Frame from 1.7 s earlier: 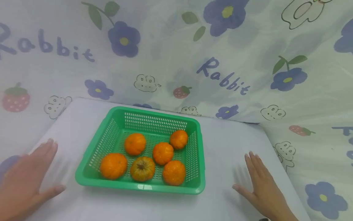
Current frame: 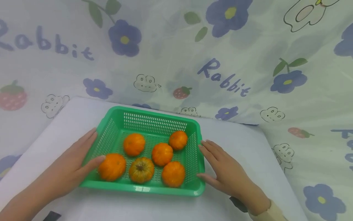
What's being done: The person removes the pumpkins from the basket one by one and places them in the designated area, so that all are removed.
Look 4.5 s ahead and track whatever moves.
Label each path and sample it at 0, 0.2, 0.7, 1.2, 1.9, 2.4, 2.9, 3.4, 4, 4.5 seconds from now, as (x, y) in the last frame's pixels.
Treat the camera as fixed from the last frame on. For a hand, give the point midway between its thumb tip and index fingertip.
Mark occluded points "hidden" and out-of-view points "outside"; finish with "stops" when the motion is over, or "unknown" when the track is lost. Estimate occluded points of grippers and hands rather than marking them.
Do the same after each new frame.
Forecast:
orange mini pumpkin with long stem: (173, 174) (173, 174) (173, 174) (173, 174) (172, 174) (173, 174) (171, 170) (170, 164) (173, 159) (178, 160)
left hand: (95, 144) (97, 144) (102, 135) (102, 135) (100, 133) (98, 132) (96, 133) (90, 134) (92, 135) (94, 136)
right hand: (195, 163) (188, 163) (174, 166) (170, 168) (170, 173) (171, 173) (169, 170) (170, 165) (176, 162) (183, 165)

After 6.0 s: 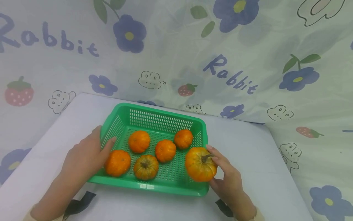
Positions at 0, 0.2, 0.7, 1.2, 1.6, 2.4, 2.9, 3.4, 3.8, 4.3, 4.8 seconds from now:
orange mini pumpkin with long stem: (201, 165) (203, 163) (210, 162) (212, 158) (213, 157) (217, 149) (218, 145) (214, 144) (212, 144) stops
left hand: (104, 137) (103, 136) (103, 136) (94, 136) (93, 140) (94, 142) (95, 143) (95, 143) (95, 142) (95, 140) (90, 138)
right hand: (208, 166) (207, 162) (212, 162) (218, 162) (220, 159) (223, 153) (223, 149) (216, 149) (212, 148) stops

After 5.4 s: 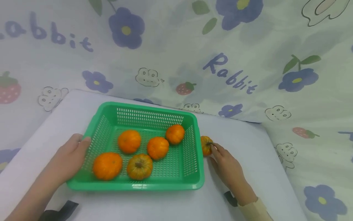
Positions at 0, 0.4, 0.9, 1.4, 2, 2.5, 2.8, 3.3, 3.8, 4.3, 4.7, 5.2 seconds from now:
right hand: (209, 154) (213, 153) (210, 149) (191, 148) (161, 151) (143, 157) (137, 162) (135, 167) (137, 167) stops

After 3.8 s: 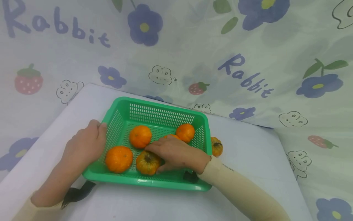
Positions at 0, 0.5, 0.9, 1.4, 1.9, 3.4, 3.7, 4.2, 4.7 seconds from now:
yellow-green striped mini pumpkin: (148, 163) (149, 162) (149, 161) (149, 161) (148, 159) (160, 150) (171, 149) (188, 149) (205, 146)
right hand: (147, 163) (147, 163) (147, 162) (147, 162) (145, 160) (160, 152) (170, 151) (187, 151) (205, 149)

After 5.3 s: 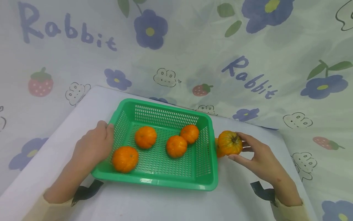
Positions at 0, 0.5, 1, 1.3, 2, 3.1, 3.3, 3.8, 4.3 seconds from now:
yellow-green striped mini pumpkin: (229, 144) (239, 143) (241, 145) (239, 147) (236, 151) (234, 153) (226, 156) stops
right hand: (230, 146) (240, 145) (242, 147) (239, 149) (235, 154) (234, 155) (235, 155) (238, 154) (235, 149)

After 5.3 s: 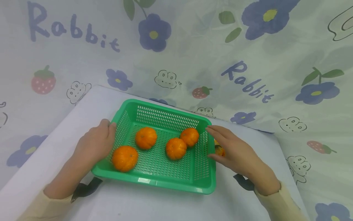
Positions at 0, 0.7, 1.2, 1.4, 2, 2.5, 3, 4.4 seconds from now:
right hand: (206, 145) (190, 140) (188, 140) (188, 140) (188, 138) (186, 140) (184, 140) (181, 139)

